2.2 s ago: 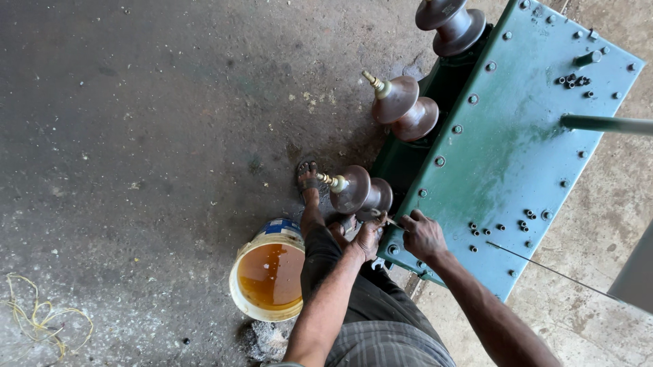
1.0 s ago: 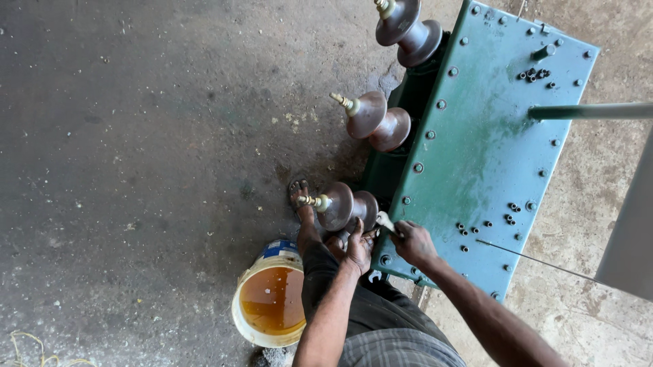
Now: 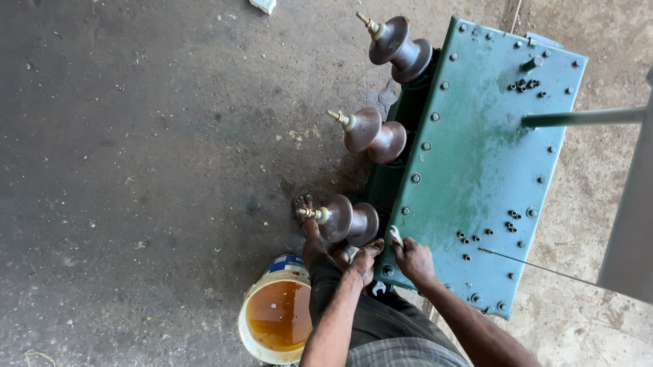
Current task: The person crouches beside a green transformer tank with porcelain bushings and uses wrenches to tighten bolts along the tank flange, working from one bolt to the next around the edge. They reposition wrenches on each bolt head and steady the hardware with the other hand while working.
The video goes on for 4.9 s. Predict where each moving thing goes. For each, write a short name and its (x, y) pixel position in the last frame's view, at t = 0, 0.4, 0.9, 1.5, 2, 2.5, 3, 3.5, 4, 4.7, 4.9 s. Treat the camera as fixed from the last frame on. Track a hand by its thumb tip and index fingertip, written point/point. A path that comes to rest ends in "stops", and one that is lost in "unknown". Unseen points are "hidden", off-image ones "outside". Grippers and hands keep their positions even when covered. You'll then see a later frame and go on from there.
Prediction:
silver open-ended wrench: (399, 241) (406, 250) (402, 237) (407, 301) (361, 307) (345, 318) (343, 326) (357, 315) (360, 303) (405, 294) (417, 239)
silver open-ended wrench: (379, 284) (377, 286) (374, 286) (357, 284) (354, 285) (352, 286) (360, 280) (353, 297) hidden hidden hidden
left hand: (385, 238)/(388, 237) (388, 244)/(385, 235) (383, 239)/(390, 235) (382, 255)/(389, 248) (361, 254)/(363, 244) (357, 259)/(367, 256) (364, 252)/(375, 252) (372, 264)/(376, 260) (370, 266)/(372, 259) (377, 269)/(378, 264) (376, 270)/(378, 264)
right hand: (390, 238)/(401, 247) (391, 250)/(391, 239) (389, 236)/(403, 241) (400, 296)/(395, 297) (346, 309)/(353, 308) (338, 307)/(344, 313) (337, 315)/(343, 319) (355, 333)/(351, 324) (359, 319)/(356, 312) (423, 299)/(430, 300) (428, 230)/(435, 227)

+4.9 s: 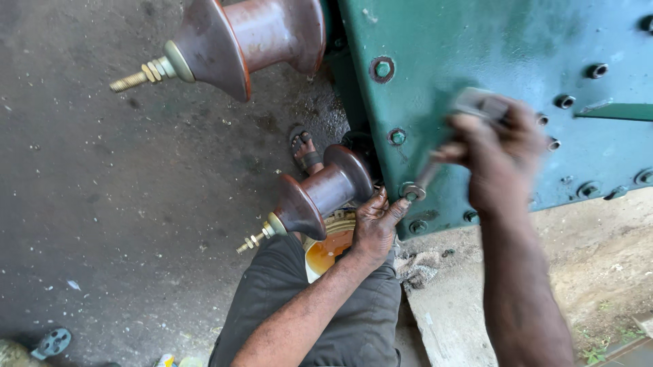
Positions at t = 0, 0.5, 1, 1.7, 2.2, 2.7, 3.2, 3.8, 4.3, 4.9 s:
silver open-ended wrench: (445, 151) (434, 240) (339, 164) (441, 245) (472, 191) (466, 210) (466, 210) (336, 156) (470, 213) (445, 239)
left hand: (409, 202)/(409, 189) (411, 202)/(413, 193) (404, 199)/(401, 189) (408, 206)/(408, 194) (405, 205)/(406, 189) (408, 204)/(408, 194) (409, 207)/(407, 197) (409, 208)/(412, 201) (408, 207)/(409, 194) (409, 206)/(411, 194)
right hand: (459, 126)/(469, 111) (435, 289)/(434, 270) (355, 180)/(353, 168) (451, 275)/(460, 249) (517, 187)/(517, 188) (506, 209)/(508, 211) (505, 211)/(506, 210) (352, 202)/(348, 161) (505, 228)/(513, 202) (453, 288)/(439, 276)

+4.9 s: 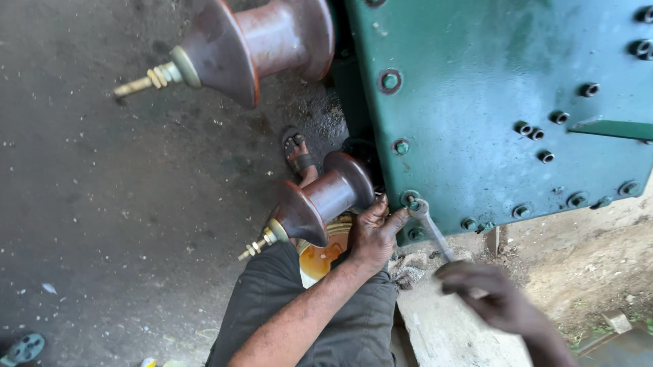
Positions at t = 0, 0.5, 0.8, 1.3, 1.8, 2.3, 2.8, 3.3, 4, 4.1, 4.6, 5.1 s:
silver open-ended wrench: (441, 245) (367, 226) (462, 232) (408, 247) (385, 157) (445, 239) (456, 242) (470, 239) (455, 216) hidden hidden hidden
silver open-ended wrench: hidden hidden hidden hidden hidden hidden hidden hidden (383, 223) (376, 226) (364, 226) (358, 223)
green hex bolt: (413, 206) (406, 204) (411, 204) (411, 203) (417, 204) (422, 205) (411, 197) (414, 194) (408, 174) (407, 171) (392, 178) (389, 182)
left hand: (405, 211)/(406, 200) (399, 208)/(401, 196) (403, 209)/(404, 196) (402, 211)/(404, 198) (399, 217)/(402, 195) (403, 213)/(410, 188) (385, 198)/(399, 194) (389, 186)/(407, 185) (392, 152)/(411, 154) (395, 154)/(413, 154) (398, 176)/(398, 171) (394, 186)/(399, 175)
right hand: (448, 292)/(435, 281) (331, 272)/(334, 251) (488, 260)/(485, 247) (392, 311)/(388, 296) (405, 199)/(405, 171) (451, 255)/(463, 225) (427, 223)/(435, 211) (406, 219)/(407, 203) (400, 181)/(405, 167) (395, 177)/(408, 160) (386, 168)/(397, 169) (381, 171)/(388, 172)

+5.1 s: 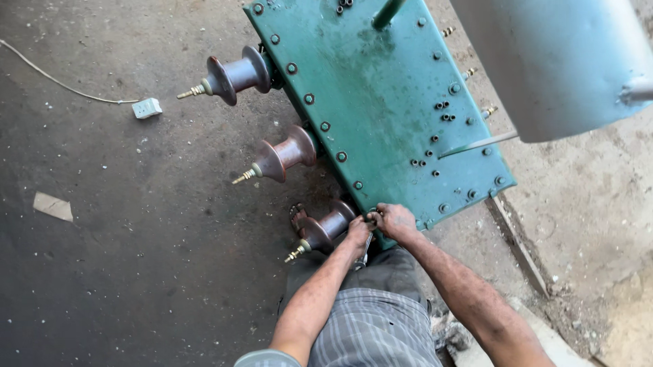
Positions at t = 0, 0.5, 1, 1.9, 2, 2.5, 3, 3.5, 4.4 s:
silver open-ended wrench: hidden hidden (376, 248) (368, 253) (363, 252) (279, 271) (265, 252) (297, 239) (356, 234)
silver open-ended wrench: (364, 251) (369, 267) (343, 265) (288, 233) (285, 233) (318, 196) (327, 206) (319, 201) (311, 196)
left hand: (382, 220)/(383, 212) (384, 221)/(379, 221) (374, 219)/(376, 223) (323, 204)/(328, 208) (319, 206)/(323, 209) (341, 196)/(346, 197) (348, 191)/(353, 191) (343, 197)/(349, 200) (334, 199)/(341, 199)
right hand: (372, 213)/(379, 214) (381, 210)/(392, 214) (376, 210)/(387, 217) (371, 203)/(367, 215) (378, 207)/(369, 216) (288, 256)/(280, 255) (256, 250)/(259, 242) (287, 245)/(286, 237) (371, 247)/(375, 251)

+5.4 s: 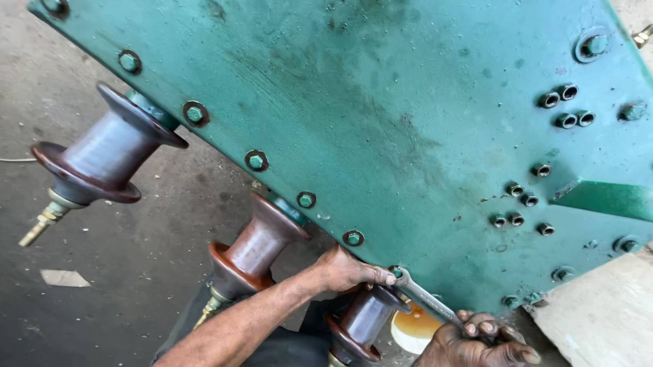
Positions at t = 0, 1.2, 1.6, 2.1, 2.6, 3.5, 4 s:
silver open-ended wrench: (439, 309) (381, 312) (417, 315) (358, 285) (431, 240) (359, 290) (429, 295)
silver open-ended wrench: hidden (328, 292) (327, 293) (327, 291) (327, 290) (318, 278) (315, 273)
green hex bolt: (397, 273) (397, 270) (397, 268) (395, 273) (397, 269) (393, 266) (389, 255)
left hand: (388, 281)/(386, 260) (395, 276)/(390, 256) (395, 276)/(391, 264) (389, 274)/(398, 256) (391, 273)/(387, 249) (365, 260)/(376, 252) (362, 246)/(362, 248)
right hand: (522, 331)/(495, 320) (346, 336)/(355, 338) (419, 332)/(433, 325) (303, 330)/(307, 306) (466, 235)/(468, 216) (311, 326)/(309, 304) (466, 323)/(470, 316)

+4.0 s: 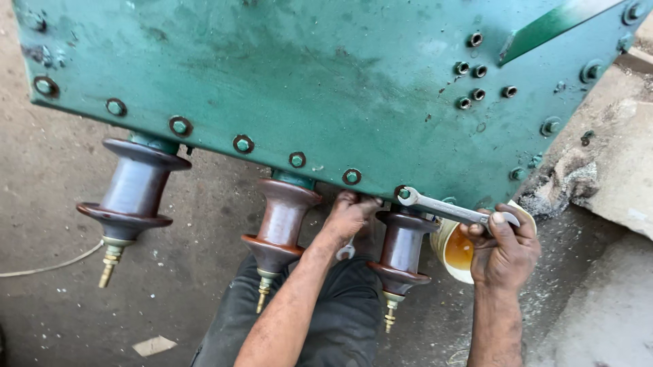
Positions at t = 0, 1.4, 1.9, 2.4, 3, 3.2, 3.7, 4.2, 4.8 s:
silver open-ended wrench: (456, 213) (385, 222) (428, 225) (433, 232) (440, 226) (465, 176) (401, 231) (451, 227) (384, 225)
silver open-ended wrench: (350, 242) (389, 228) (388, 226) (391, 226) (396, 229) (401, 226) (408, 226) (406, 228) (402, 225)
green hex bolt: (404, 194) (405, 195) (405, 195) (405, 195) (408, 199) (409, 196) (413, 197) (419, 199) (409, 194)
left hand: (381, 200)/(381, 202) (389, 185)/(388, 189) (390, 186)/(387, 192) (389, 194)/(388, 191) (392, 189)/(388, 196) (397, 189)/(396, 195) (402, 188)/(402, 192) (408, 202)/(415, 203) (411, 190)/(416, 196)
right hand: (498, 222)/(500, 214) (377, 245)/(363, 255) (415, 250)/(417, 242) (443, 248)/(444, 237) (456, 232)/(459, 227) (491, 157)/(501, 143) (384, 300)/(376, 274) (476, 247)/(484, 210) (366, 277)/(351, 248)

